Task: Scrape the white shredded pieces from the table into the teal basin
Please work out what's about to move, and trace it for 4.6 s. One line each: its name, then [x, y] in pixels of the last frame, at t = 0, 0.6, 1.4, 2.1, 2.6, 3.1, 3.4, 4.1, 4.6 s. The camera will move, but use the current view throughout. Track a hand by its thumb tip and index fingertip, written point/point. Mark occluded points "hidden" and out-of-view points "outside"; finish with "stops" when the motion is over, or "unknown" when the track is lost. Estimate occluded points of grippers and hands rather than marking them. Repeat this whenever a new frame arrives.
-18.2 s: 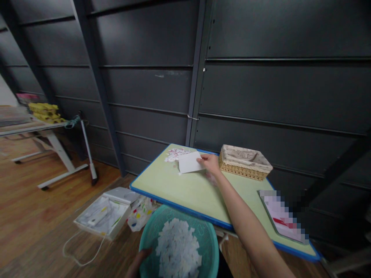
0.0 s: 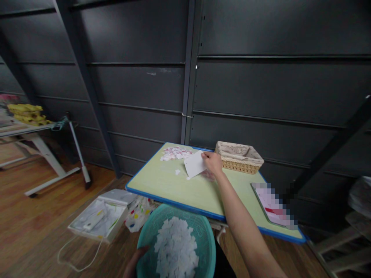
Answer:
white plastic scraper: [195, 164] [188, 168] [181, 162] [187, 161] [185, 161] [184, 159] [183, 163] [182, 166] [179, 170]
small white paper shreds: [177, 171] [177, 171] [177, 171] [177, 171] [176, 174] [175, 175] [174, 178] [172, 184] [169, 189]
right hand: [203, 154]/[202, 155] [196, 158]/[195, 163] [191, 156]/[190, 159] [195, 155]/[194, 157] [194, 155]/[193, 156] [194, 155]/[192, 156] [192, 157]/[190, 159] [190, 158]/[190, 160] [187, 161]/[189, 167]

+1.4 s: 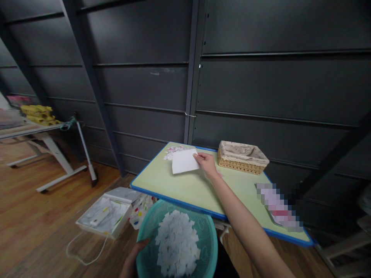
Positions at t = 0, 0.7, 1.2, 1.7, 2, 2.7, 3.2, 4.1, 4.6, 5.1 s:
white plastic scraper: [184, 161] [190, 160] [189, 160] [188, 159] [187, 162] [186, 165] [183, 169] [179, 175] stops
small white paper shreds: [180, 171] [180, 171] [180, 173] [179, 174] [177, 177] [175, 182] [173, 188] [173, 195] [175, 199] hidden
left hand: [149, 239]/[156, 240] [154, 242]/[158, 246] stops
right hand: [195, 156]/[193, 158] [199, 154]/[197, 156] [198, 154]/[196, 155] [198, 155]/[195, 156] [195, 156]/[194, 159] [194, 157]/[193, 159] [191, 161]/[193, 167] [187, 164]/[192, 170] [186, 166]/[188, 171] [187, 166]/[188, 169]

